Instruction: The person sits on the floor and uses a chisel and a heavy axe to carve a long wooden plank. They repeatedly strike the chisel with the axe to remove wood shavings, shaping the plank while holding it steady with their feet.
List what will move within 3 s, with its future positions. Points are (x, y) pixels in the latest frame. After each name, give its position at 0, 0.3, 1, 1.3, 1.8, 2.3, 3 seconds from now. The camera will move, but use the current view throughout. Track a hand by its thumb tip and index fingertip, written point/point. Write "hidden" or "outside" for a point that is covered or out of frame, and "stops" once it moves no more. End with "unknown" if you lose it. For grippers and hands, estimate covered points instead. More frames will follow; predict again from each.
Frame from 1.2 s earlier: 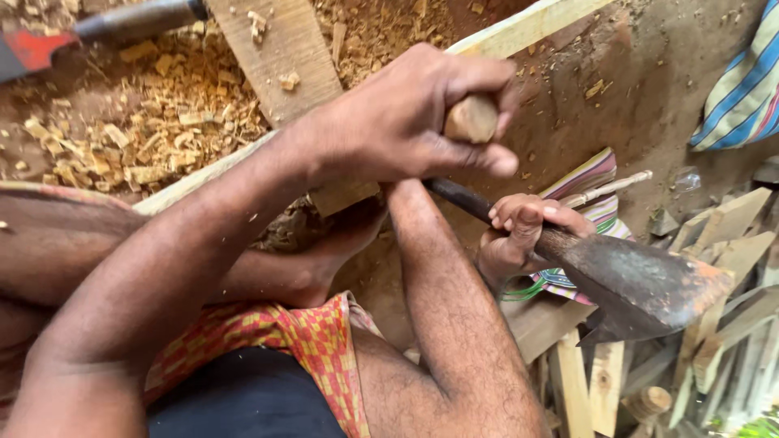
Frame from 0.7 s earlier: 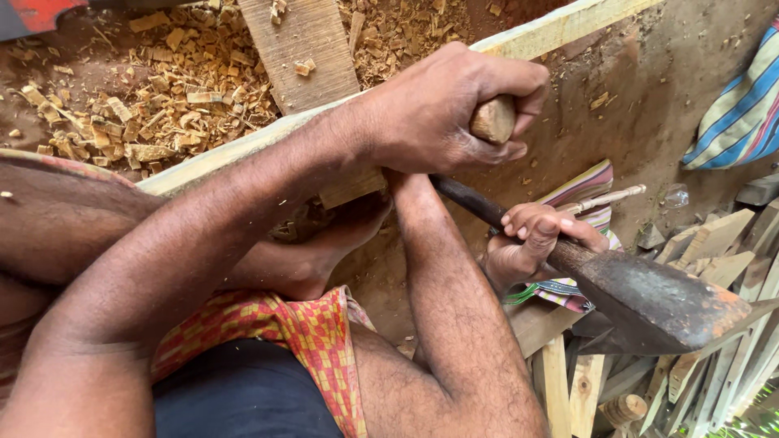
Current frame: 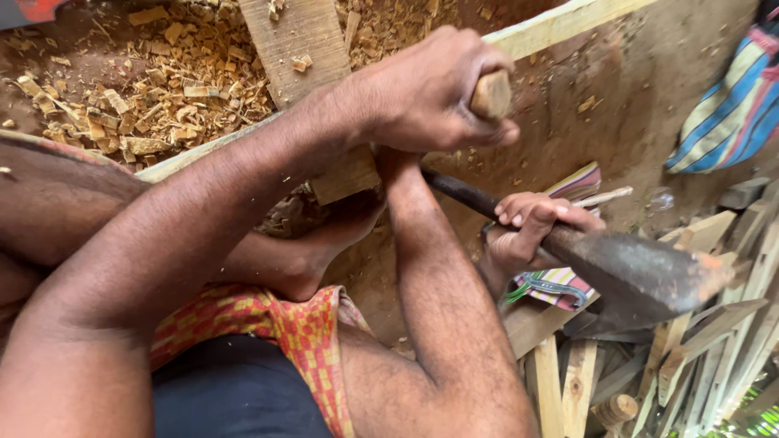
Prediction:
wooden-handled chisel: (491, 96) (482, 121) (481, 118) (452, 123) (447, 124) (441, 125) (472, 91)
heavy iron axe with dark handle: (599, 260) (720, 296) outside (768, 365) (567, 193) (567, 188) (554, 190)
left hand: (508, 141)/(489, 106) (480, 151)/(483, 121) (462, 158)/(472, 133) (447, 163)/(449, 138) (444, 157)/(467, 128) (438, 149)/(469, 121) (484, 117)/(484, 94)
right hand: (553, 209)/(566, 212) (630, 213)/(670, 204) (468, 179)/(490, 169) (611, 242)/(630, 218) (488, 190)/(497, 174) (476, 176)/(499, 154) (496, 145)/(514, 145)

